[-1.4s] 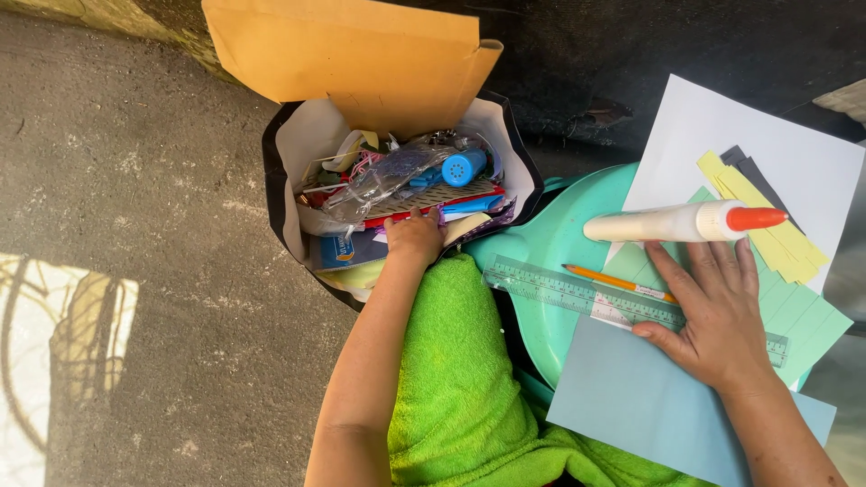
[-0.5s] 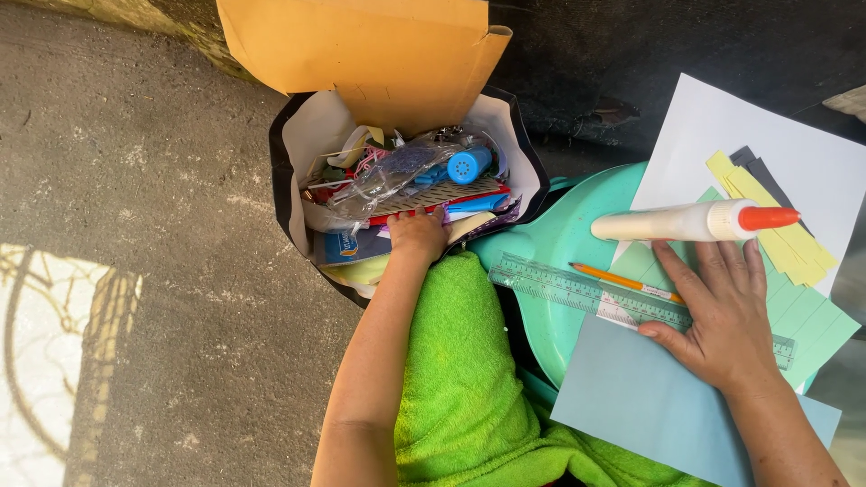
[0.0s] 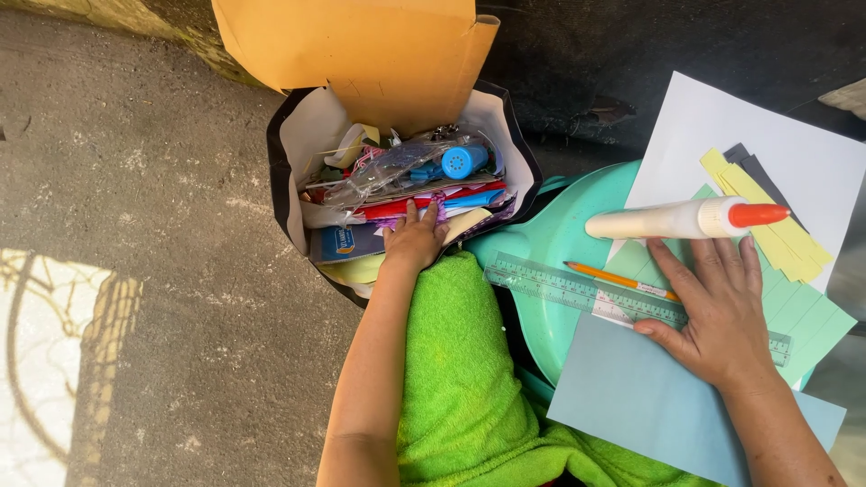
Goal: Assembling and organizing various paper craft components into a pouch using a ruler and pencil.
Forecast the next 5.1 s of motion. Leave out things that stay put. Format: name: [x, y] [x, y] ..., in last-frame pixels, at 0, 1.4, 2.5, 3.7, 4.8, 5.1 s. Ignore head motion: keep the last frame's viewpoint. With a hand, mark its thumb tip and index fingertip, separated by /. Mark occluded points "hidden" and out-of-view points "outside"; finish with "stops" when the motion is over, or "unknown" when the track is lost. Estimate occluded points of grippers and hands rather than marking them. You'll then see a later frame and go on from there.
pink holographic pouch: hidden [401, 174] [403, 172] [403, 134] [402, 40] [563, 7]
left hand: [447, 222]/[433, 201] [420, 206]/[390, 161] [413, 197]/[384, 146] [336, 128]/[343, 122] outside outside
right hand: [631, 327]/[650, 245] [632, 328]/[655, 244] [634, 325]/[654, 245] [634, 324]/[653, 242] [644, 327]/[670, 251] [703, 330]/[733, 272]

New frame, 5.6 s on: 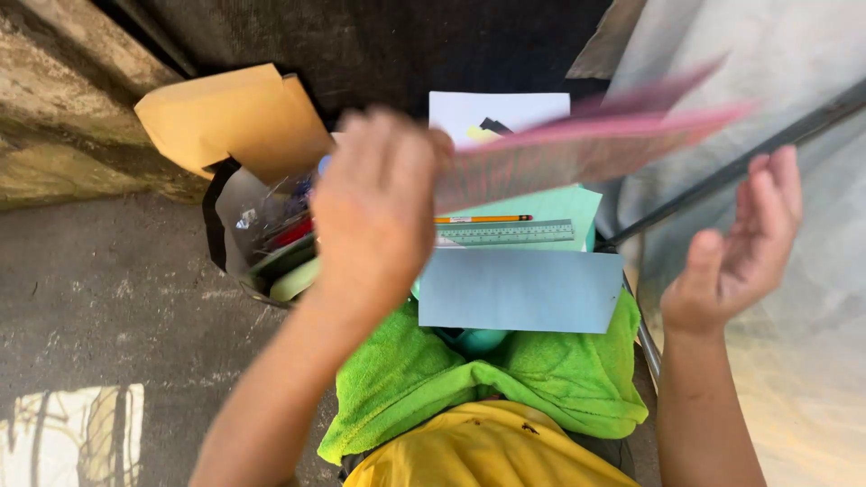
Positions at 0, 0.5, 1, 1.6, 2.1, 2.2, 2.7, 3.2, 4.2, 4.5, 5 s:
pink holographic pouch: [568, 152] [509, 215] [497, 272] [489, 295] [475, 299] [477, 295] [472, 281] [486, 269] outside [73, 207] [87, 184]
left hand: [424, 130]/[441, 153] [458, 213]/[469, 215] [463, 319]/[465, 296] [461, 354]/[458, 349] [438, 343]/[440, 351] [436, 341]/[438, 347] [433, 361]/[435, 354] [416, 363]/[413, 364] outside/[4, 286] [158, 266]/[167, 242] [19, 284]/[13, 239]
right hand: [698, 231]/[761, 170] [548, 224]/[546, 217] [548, 311]/[554, 314] [532, 353]/[542, 337] [555, 295]/[538, 271] [559, 281]/[543, 261] [581, 236]/[551, 222] [642, 215]/[620, 191] [400, 203]/[384, 162] [453, 207]/[444, 178] [511, 225]/[508, 202]

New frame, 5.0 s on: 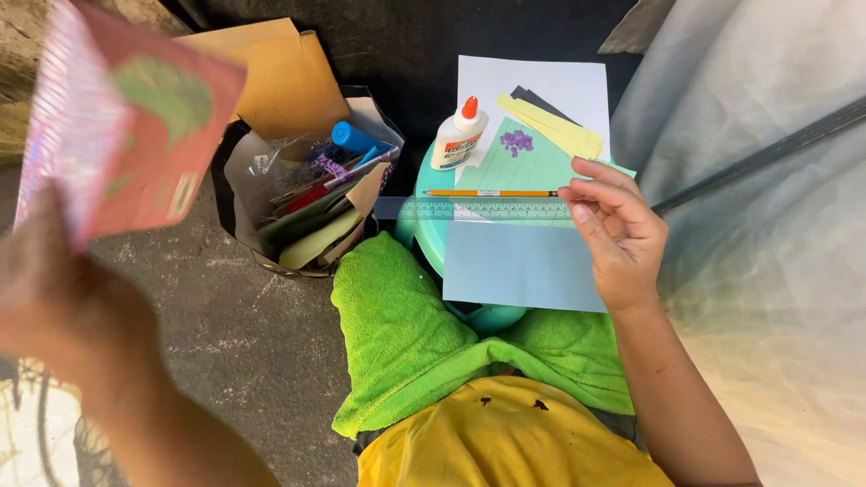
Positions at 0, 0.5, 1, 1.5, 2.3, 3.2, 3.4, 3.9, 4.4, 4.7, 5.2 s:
pink holographic pouch: [124, 129] [425, 194] [526, 229] [512, 282] [527, 296] [521, 283] [515, 282] [508, 283] [504, 279] stops
bunch of purple paper dots: [516, 141] [516, 141] [516, 141] [516, 141] [516, 141] [516, 132] [516, 130] [518, 140] [520, 150] [530, 149] [498, 233]
left hand: [51, 231]/[47, 182] [128, 403]/[123, 408] [371, 254]/[407, 179] [399, 302]/[407, 243] [476, 320]/[483, 315] [473, 309]/[477, 307] [470, 309]/[474, 308] [470, 307]/[474, 305] [472, 299]/[476, 297] stops
right hand: [574, 213]/[574, 188] [616, 273]/[643, 181] [711, 351]/[635, 254] [655, 257]/[663, 208] [622, 247]/[621, 201] [526, 155]/[502, 130] [533, 162]/[503, 139] [526, 164]/[505, 152] [526, 154]/[511, 146] [533, 150]/[526, 142] [504, 235]/[487, 227]

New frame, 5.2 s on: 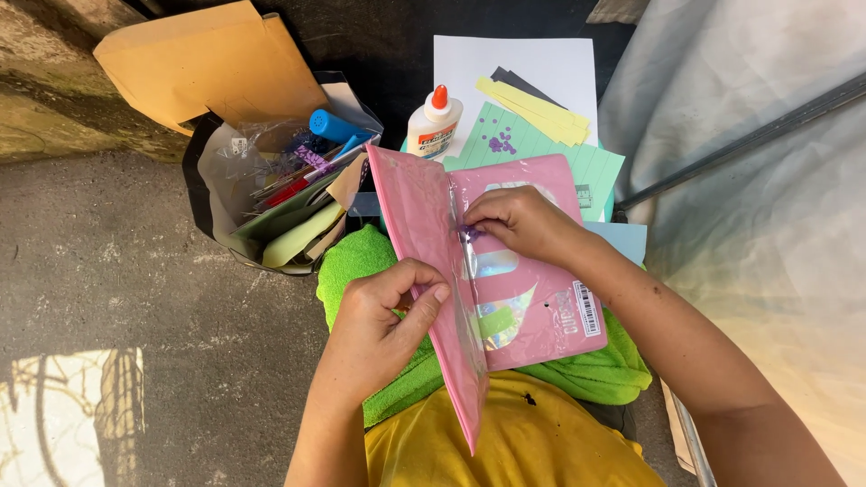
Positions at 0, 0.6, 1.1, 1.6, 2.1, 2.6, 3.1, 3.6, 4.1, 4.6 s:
left hand: [439, 297]/[444, 298] [433, 300]/[434, 310] [433, 298]/[432, 310] [430, 300]/[429, 312] [429, 296]/[427, 308] [429, 295]/[427, 307] [428, 294]/[426, 305] [424, 289]/[425, 300] [429, 292]/[425, 310] [427, 290]/[425, 309]
right hand: [483, 231]/[464, 223] [516, 168]/[535, 140] [494, 164]/[520, 112] [494, 152]/[490, 129] [497, 167]/[494, 137] [498, 156]/[493, 149] [496, 142]/[499, 145] [482, 234]/[482, 234] [487, 197]/[510, 162] [475, 170]/[497, 128]

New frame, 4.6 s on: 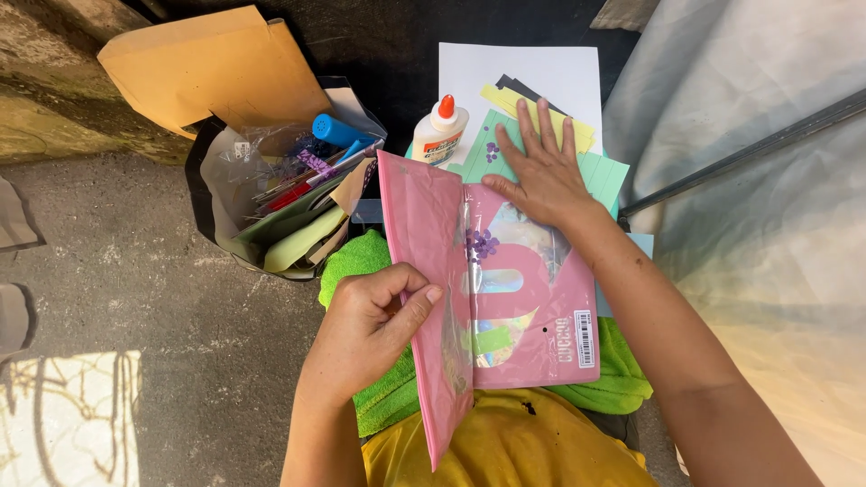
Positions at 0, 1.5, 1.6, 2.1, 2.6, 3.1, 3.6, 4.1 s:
right hand: [479, 173]/[501, 132] [495, 170]/[485, 137] [491, 167]/[482, 138] [490, 159]/[479, 143] [484, 152]/[481, 144] [494, 153]/[497, 156] [496, 215]/[495, 213] [504, 162]/[490, 147]

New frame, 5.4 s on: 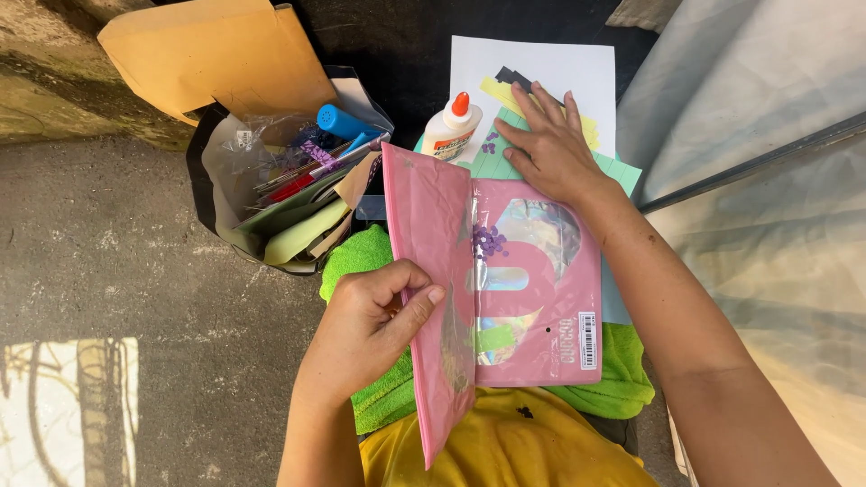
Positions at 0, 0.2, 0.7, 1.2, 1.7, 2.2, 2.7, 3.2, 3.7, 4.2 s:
right hand: [506, 152]/[496, 126] [505, 160]/[490, 143] [496, 157]/[487, 142] [489, 154]/[482, 145] [500, 164]/[502, 168] [494, 212]/[489, 218] [506, 165]/[488, 140] [485, 160]/[477, 141] [482, 149]/[481, 147] [487, 194]/[495, 190]

